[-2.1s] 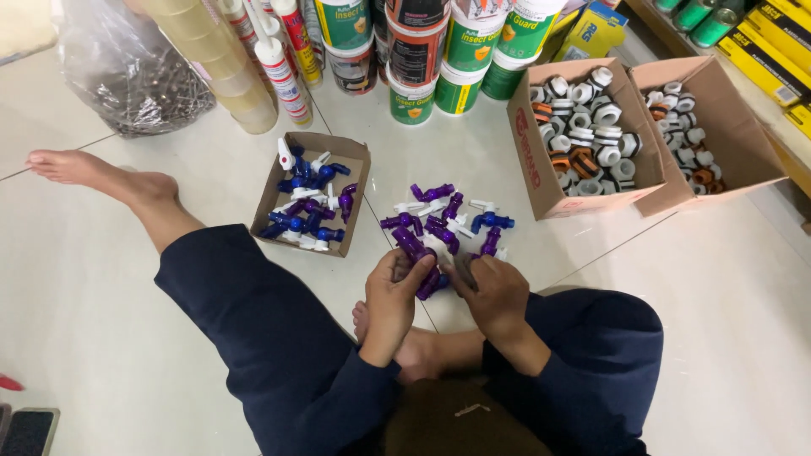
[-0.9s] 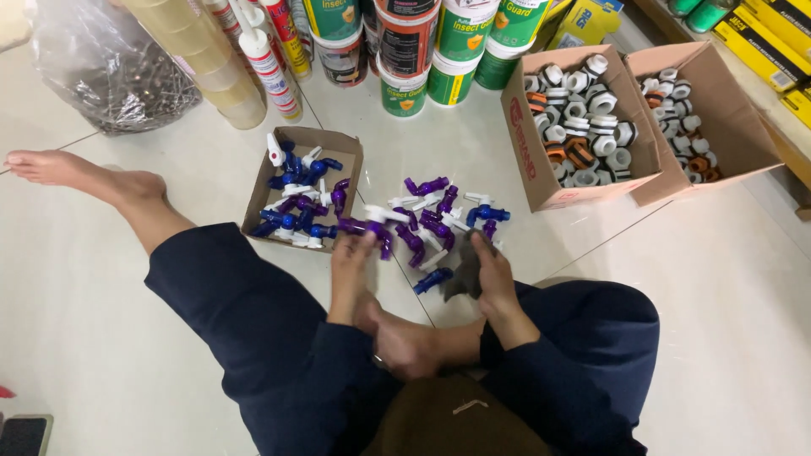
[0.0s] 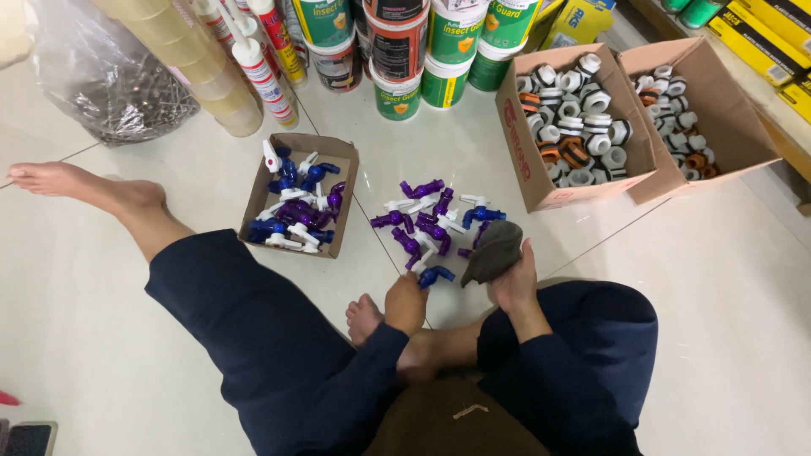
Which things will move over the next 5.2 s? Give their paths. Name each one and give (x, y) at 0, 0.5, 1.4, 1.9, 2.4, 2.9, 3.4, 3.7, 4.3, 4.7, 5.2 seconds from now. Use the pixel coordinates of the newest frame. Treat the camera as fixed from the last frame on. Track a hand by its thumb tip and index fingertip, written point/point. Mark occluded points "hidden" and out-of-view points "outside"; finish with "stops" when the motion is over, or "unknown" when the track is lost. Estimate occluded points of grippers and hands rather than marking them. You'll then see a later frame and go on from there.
dark grey cloth: (492, 252) (464, 258) (460, 234) (478, 200) (456, 226) (427, 255) (445, 258) (437, 266) (436, 252) (455, 237) (451, 250)
blue tap with white handle: (432, 274) (437, 259) (434, 252) (422, 248) (433, 230) (410, 233) (401, 234) (420, 235) (407, 229) (436, 248) (425, 238)
left hand: (423, 290)/(413, 282) (440, 277)/(430, 272) (420, 252)/(442, 265) (411, 234)/(425, 256) (415, 214)/(425, 207) (387, 228)/(421, 219) (389, 227)/(418, 215) (403, 230)/(426, 219) (396, 231)/(416, 231) (426, 250)/(436, 262) (428, 244)/(413, 259)
right hand: (532, 237)/(501, 227) (452, 238)/(446, 235) (453, 237)/(455, 236) (506, 187)/(474, 188) (452, 239)/(449, 226) (419, 264)/(425, 255) (459, 246)/(443, 241) (421, 258)/(428, 254) (426, 262)/(433, 261) (471, 236)/(440, 238) (431, 256)/(446, 278)

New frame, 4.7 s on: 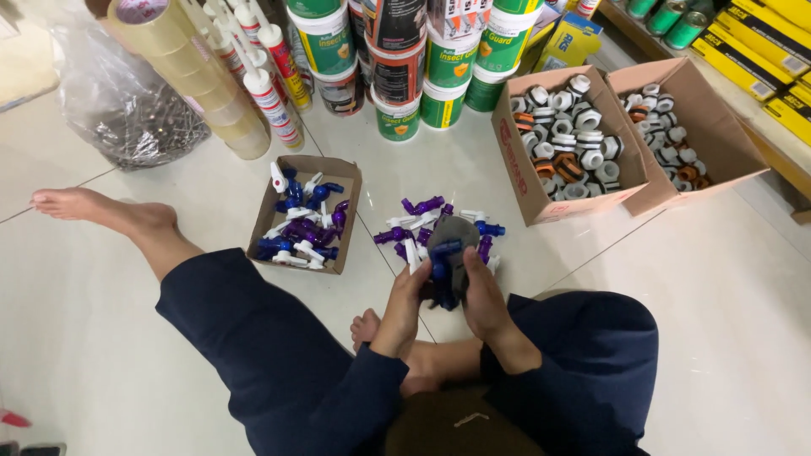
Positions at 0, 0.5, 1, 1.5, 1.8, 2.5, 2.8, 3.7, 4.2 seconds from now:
dark grey cloth: (454, 248) (450, 261) (438, 246) (434, 286) (425, 310) (490, 283) (486, 285) (467, 257) (451, 253)
blue tap with white handle: (436, 260) (425, 250) (432, 279) (427, 257) (409, 263) (303, 225) (284, 218) hidden hidden
purple tap with white handle: (401, 254) (401, 254) (401, 254) (401, 254) (401, 254) (401, 254) (406, 258) (417, 250) (408, 254)
left hand: (426, 262)/(436, 273) (427, 255)/(413, 270) (429, 262)/(430, 282) (423, 263)/(417, 267) (397, 268)/(409, 272) (335, 225)/(325, 225) (413, 277)/(397, 269) (408, 266)/(424, 267) (409, 259)/(431, 279)
right hand: (469, 247)/(440, 249) (431, 267)/(446, 288) (456, 252)/(435, 243) (443, 259)/(426, 273) (420, 269)/(417, 301) (498, 259)/(489, 271) (494, 260)/(485, 271) (448, 257)/(457, 260) (442, 261)/(446, 254)

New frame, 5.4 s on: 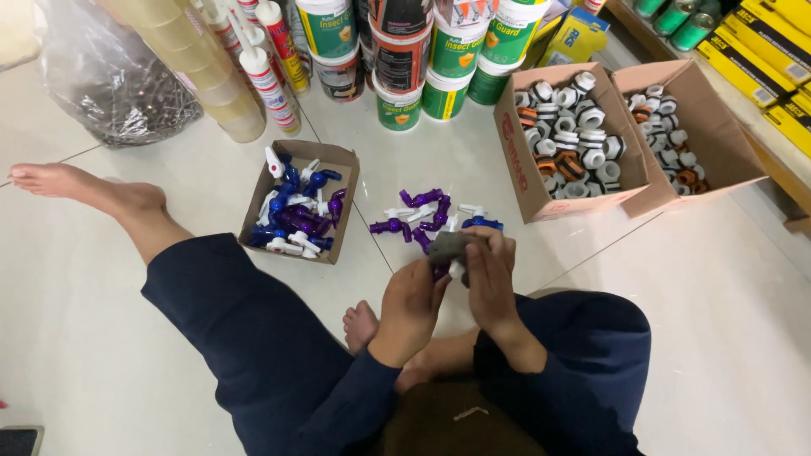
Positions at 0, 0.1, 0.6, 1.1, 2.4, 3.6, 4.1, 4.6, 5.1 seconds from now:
dark grey cloth: (452, 250) (464, 240) (476, 258) (447, 292) (451, 285) (432, 265) (427, 305) (507, 255) (494, 260)
purple tap with white handle: (442, 267) (447, 262) (442, 243) (432, 248) (420, 272) (416, 259) (428, 245) (326, 195) (325, 183)
left hand: (451, 272)/(437, 281) (449, 270)/(434, 282) (432, 249)/(413, 242) (400, 244)/(422, 251) (412, 256)/(411, 269) (390, 250)/(402, 265) (406, 236)/(405, 236) (288, 192)/(319, 200) (405, 239)/(408, 242)
right hand: (473, 246)/(451, 245) (486, 229)/(465, 245) (456, 251)/(459, 254) (435, 297)/(441, 288) (441, 256)/(442, 281) (416, 281)/(431, 290) (427, 274)/(415, 282) (509, 244)/(511, 250) (488, 253)/(497, 255)

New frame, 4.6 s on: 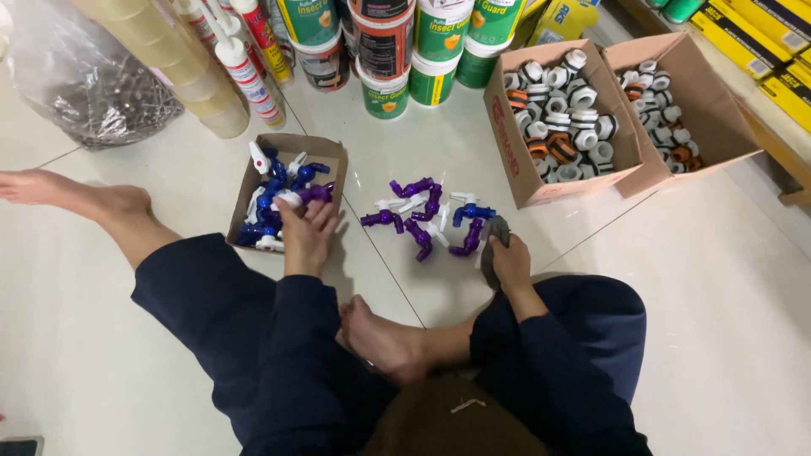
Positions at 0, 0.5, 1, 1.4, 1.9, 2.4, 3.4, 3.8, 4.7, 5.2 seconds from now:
dark grey cloth: (494, 247) (482, 252) (483, 246) (446, 232) (450, 275) (463, 241) (461, 263) (447, 288) (491, 243) (437, 270)
purple tap with white handle: (470, 239) (465, 227) (408, 233) (423, 245) (402, 239) (421, 259) (445, 238) (391, 244) (415, 256) (402, 248)
left hand: (268, 196)/(301, 202) (390, 237)/(393, 239) (411, 235)/(424, 244) (435, 258)/(439, 279) (396, 234)/(415, 265) (408, 243)/(435, 274) (445, 268)/(428, 234) (372, 238)/(397, 242) (405, 244)/(420, 251) (407, 255)/(397, 239)
right hand: (495, 235)/(498, 241) (476, 246)/(484, 248) (486, 237)/(482, 237) (462, 226)/(438, 237) (446, 248)/(447, 272) (427, 255)/(444, 263) (439, 262)/(448, 278) (429, 294)/(435, 294) (470, 246)/(487, 237) (428, 262)/(426, 272)

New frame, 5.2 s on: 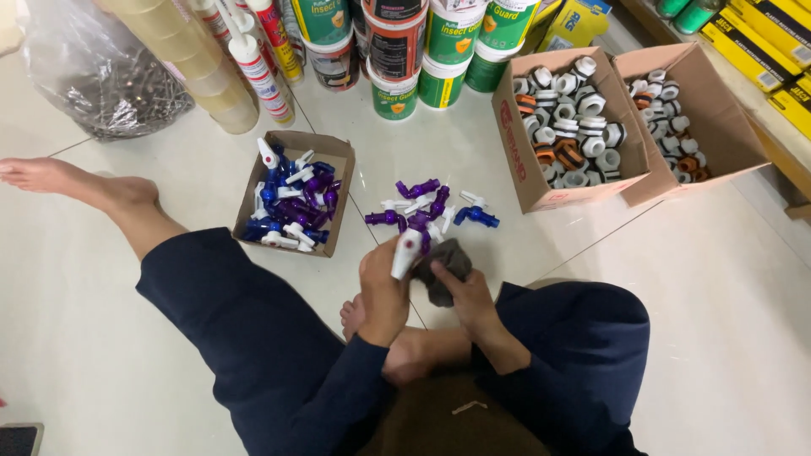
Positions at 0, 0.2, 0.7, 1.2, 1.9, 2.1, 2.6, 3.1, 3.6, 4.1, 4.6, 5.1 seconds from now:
dark grey cloth: (444, 270) (451, 270) (481, 213) (452, 247) (453, 254) (450, 274) (460, 251) (468, 232) (454, 294) (439, 306) (462, 257) (425, 280)
purple tap with white handle: (413, 247) (319, 208) (298, 197) stops
blue tap with white handle: (475, 214) (475, 214) (457, 210) (408, 236) (398, 256) (388, 256) (418, 272) (425, 270) (422, 248) (437, 253) (429, 251) (397, 231)
left hand: (414, 254)/(405, 237) (323, 207)/(311, 210) (368, 235)/(363, 230) (437, 243)/(429, 240) (424, 250)/(428, 257) (389, 237)/(405, 245) (430, 258)/(426, 261) (408, 244)/(429, 256) (371, 224)/(410, 230) (404, 236)/(430, 241) (429, 259)/(423, 249) (387, 240)/(400, 240)
right hand: (435, 261)/(432, 271) (435, 256)/(455, 263) (485, 224)/(490, 220) (428, 261)/(449, 250) (441, 266)/(437, 260) (448, 281)/(445, 278) (442, 253)/(449, 257) (467, 240)/(455, 224) (465, 276)/(458, 267) (432, 261)/(425, 285) (438, 245)/(441, 256) (410, 301)/(435, 269)

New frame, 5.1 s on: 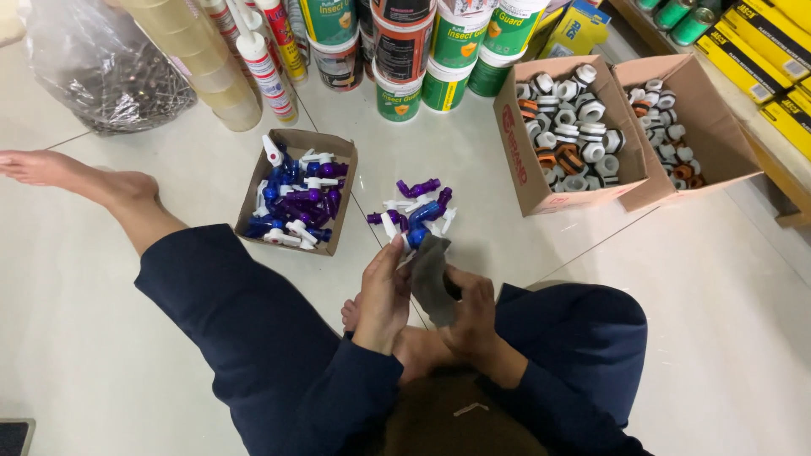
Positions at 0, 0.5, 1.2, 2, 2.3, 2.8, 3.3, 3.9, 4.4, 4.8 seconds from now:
dark grey cloth: (433, 279) (467, 283) (458, 319) (491, 283) (487, 281) (476, 240) (464, 231) (479, 255) (461, 268) (493, 243)
blue tap with white handle: (416, 225) (410, 238) (449, 283) (310, 173) stops
purple tap with white handle: (426, 232) (426, 232) (426, 232) (426, 235) (421, 237) (441, 229) (438, 231) (442, 248) (435, 246) (423, 235)
left hand: (398, 238)/(410, 239) (399, 246)/(399, 233) (449, 297)/(442, 277) (424, 246)/(414, 240) (425, 261)/(417, 255) (438, 256)/(435, 243) (444, 259)/(437, 247) (428, 254)/(436, 269) (421, 240)/(431, 273) (400, 233)/(421, 259)
right hand: (419, 299)/(444, 268) (470, 261)/(469, 265) (466, 252)/(451, 274) (519, 245)/(508, 260) (521, 244)/(499, 257) (487, 233)/(471, 227) (451, 236)/(470, 256) (459, 251)/(463, 262) (477, 233)/(460, 243) (519, 214)/(497, 213)

